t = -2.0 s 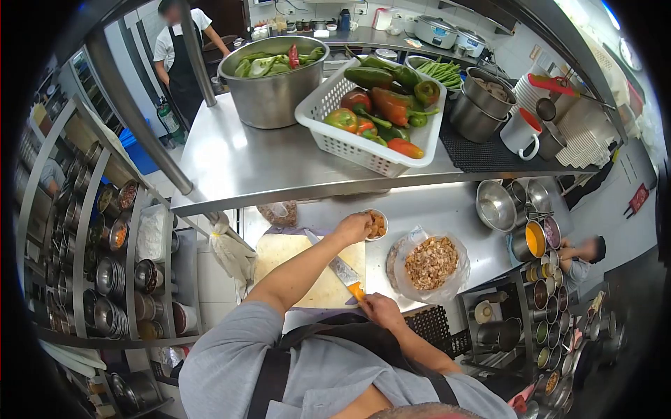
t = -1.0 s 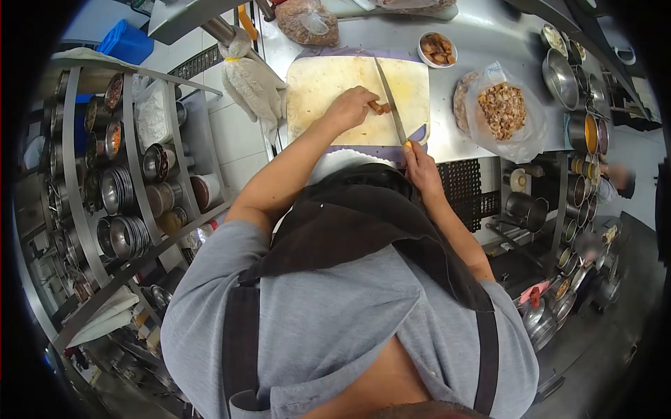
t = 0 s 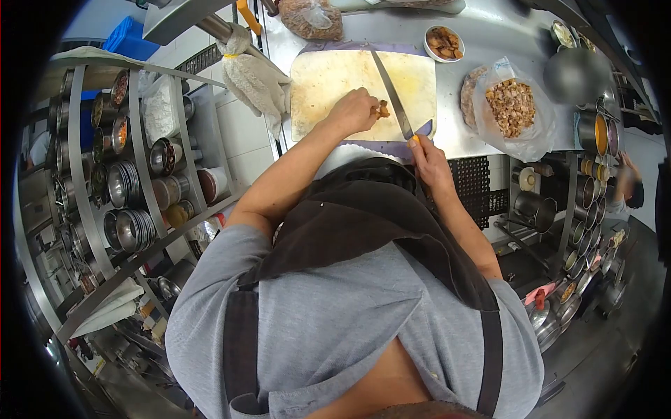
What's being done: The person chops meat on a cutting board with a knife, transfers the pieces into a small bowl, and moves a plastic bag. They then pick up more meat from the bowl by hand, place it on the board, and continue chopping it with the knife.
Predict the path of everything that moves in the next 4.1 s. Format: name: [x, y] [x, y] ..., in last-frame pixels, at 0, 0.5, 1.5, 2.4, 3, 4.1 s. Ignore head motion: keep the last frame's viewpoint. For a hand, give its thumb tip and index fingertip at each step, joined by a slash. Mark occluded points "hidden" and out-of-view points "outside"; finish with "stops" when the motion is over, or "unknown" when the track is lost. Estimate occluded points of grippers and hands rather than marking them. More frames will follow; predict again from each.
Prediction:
chef's knife with orange handle: [403, 119] [397, 122] [396, 118] [405, 110] [398, 96] [394, 117]
piece of browned meat: [382, 109] [385, 111] [387, 111] [399, 105] [375, 103] [381, 105]
left hand: [374, 113]/[373, 108] [378, 112]/[381, 109] [383, 110]/[384, 109] [393, 103]/[394, 99] [373, 105]/[372, 98] [376, 98]/[375, 93]
right hand: [412, 140]/[413, 139] [407, 137]/[408, 136] [408, 131]/[406, 135] [414, 124]/[412, 127] [408, 114]/[406, 112] [403, 128]/[404, 130]

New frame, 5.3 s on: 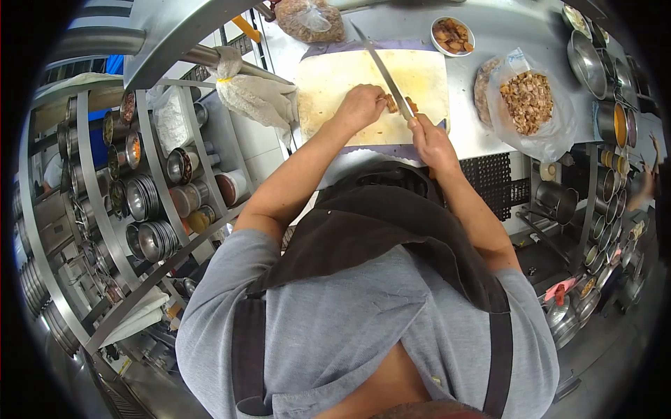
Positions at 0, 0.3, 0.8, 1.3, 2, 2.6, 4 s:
chef's knife with orange handle: [402, 104] [415, 112] [399, 123] [388, 114] [389, 115] [395, 113] [390, 127]
piece of browned meat: [390, 104] [395, 106] [385, 113] [384, 112] [383, 113] [383, 113] [377, 118]
left hand: [382, 98]/[381, 94] [381, 104]/[391, 97] [377, 108]/[378, 103] [378, 109]/[378, 108] [377, 104]/[377, 103] [378, 101]/[379, 96] [375, 117]/[374, 112]
right hand: [413, 119]/[413, 117] [427, 130]/[427, 130] [410, 138]/[414, 137] [395, 125]/[399, 129] [395, 123]/[400, 127] [403, 125]/[407, 129] [403, 142]/[407, 145]

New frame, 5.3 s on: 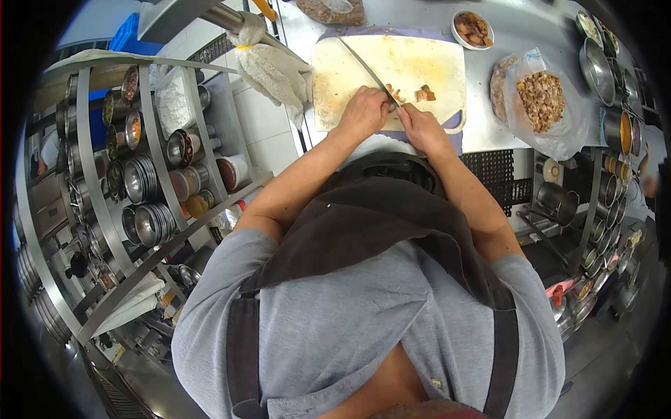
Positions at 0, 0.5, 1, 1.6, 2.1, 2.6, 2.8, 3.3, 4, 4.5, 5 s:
chef's knife with orange handle: [392, 98] [394, 109] [397, 111] [392, 110] [418, 102] [438, 104] [438, 102] [426, 109] [417, 98] [430, 101] [415, 95]
piece of browned meat: [393, 100] [394, 100] [394, 100] [393, 101] [396, 101] [427, 94] [419, 100] [416, 102] [414, 100] [426, 96] [416, 99]
left hand: [386, 102]/[387, 99] [383, 104]/[384, 100] [379, 105]/[380, 101] [376, 105]/[377, 102] [383, 95]/[384, 93] [419, 95]/[425, 90] [414, 101]/[413, 91] [412, 102]/[410, 96] [408, 100]/[407, 96] [420, 103]/[419, 95] [410, 100]/[410, 96]
right hand: [400, 108]/[404, 111] [406, 122]/[410, 124] [410, 123]/[413, 124] [405, 120]/[408, 121] [429, 117]/[428, 119] [446, 123]/[443, 127] [446, 121]/[444, 125] [434, 122]/[435, 125] [424, 109]/[425, 114] [437, 115]/[438, 120] [425, 109]/[427, 111]

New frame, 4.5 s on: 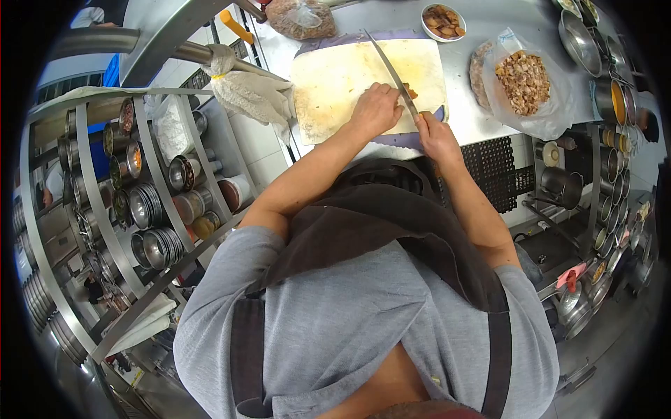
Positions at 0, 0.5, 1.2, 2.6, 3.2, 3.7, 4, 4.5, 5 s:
chef's knife with orange handle: [408, 101] [393, 97] [422, 107] [411, 100] [402, 87] [398, 89] [404, 83] [400, 91] [409, 104]
piece of browned meat: [404, 96] [395, 101] [382, 106] [406, 95] [398, 94] [397, 92] [397, 93] stops
left hand: [399, 104]/[397, 97] [389, 102]/[388, 99] [393, 76]/[390, 73] [401, 96]/[402, 93] [388, 92]/[388, 88] stops
right hand: [417, 114]/[420, 119] [403, 109]/[408, 112] [429, 121]/[431, 127] [421, 110]/[423, 115] [411, 99]/[414, 101] [402, 95]/[407, 99] [412, 92]/[413, 99] [406, 99]/[409, 104] [422, 117]/[424, 123]

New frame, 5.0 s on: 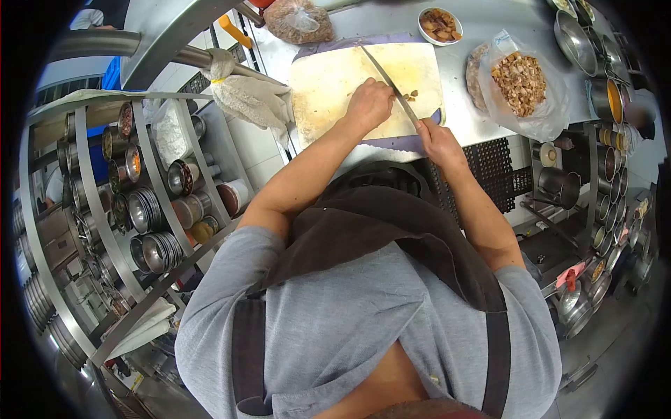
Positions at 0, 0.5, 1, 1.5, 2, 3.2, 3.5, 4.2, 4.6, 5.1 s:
chef's knife with orange handle: [406, 107] [408, 92] [418, 96] [406, 86] [397, 92] [420, 119] [384, 130] [546, 124] [488, 137] [427, 108]
piece of browned meat: [398, 98] [390, 99] [376, 108] [370, 107] [370, 107] [380, 105] [427, 95] [525, 86] hidden hidden
left hand: [389, 95]/[390, 94] [382, 95]/[382, 92] [364, 92]/[364, 83] [350, 100]/[350, 92] [346, 102]/[345, 94] [383, 103]/[372, 82] [381, 95]/[370, 76] [539, 74]/[542, 68] [376, 33]/[376, 27] [326, 63]/[317, 50]
right hand: [419, 120]/[421, 126] [419, 107]/[420, 112] [428, 113]/[429, 117] [416, 100]/[419, 104] [408, 103]/[411, 108] [421, 148]/[426, 134] [383, 149]/[390, 132] [533, 141]/[540, 132] [489, 161]/[500, 144] [439, 141]/[443, 120]

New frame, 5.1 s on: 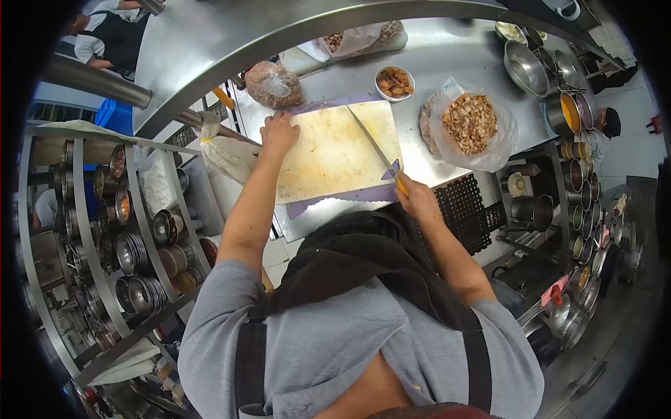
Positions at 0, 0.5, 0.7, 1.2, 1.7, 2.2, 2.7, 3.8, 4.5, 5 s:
chef's knife with orange handle: [385, 160] [394, 163] [396, 165] [397, 168] [398, 165] [396, 168] [384, 164] [353, 159] [376, 160] [376, 159]
piece of browned meat: hidden hidden hidden hidden hidden [363, 104] [343, 153] [346, 155] [347, 152] [354, 154]
left hand: [297, 126]/[289, 113] [301, 137]/[295, 126] [302, 127]/[301, 115] [403, 89]/[401, 81] [394, 85]/[394, 69] [365, 105]/[363, 94] [339, 152]/[343, 143] [340, 150]/[340, 151] [344, 148]/[346, 147] [352, 149]/[346, 151]
right hand: [397, 188]/[399, 169] [409, 192]/[407, 173] [410, 192]/[408, 174] [408, 196]/[410, 178] [408, 197]/[410, 179] [405, 199]/[409, 178] [399, 182]/[400, 183] [363, 168]/[367, 172] [387, 175]/[389, 175] [386, 175]/[389, 175]

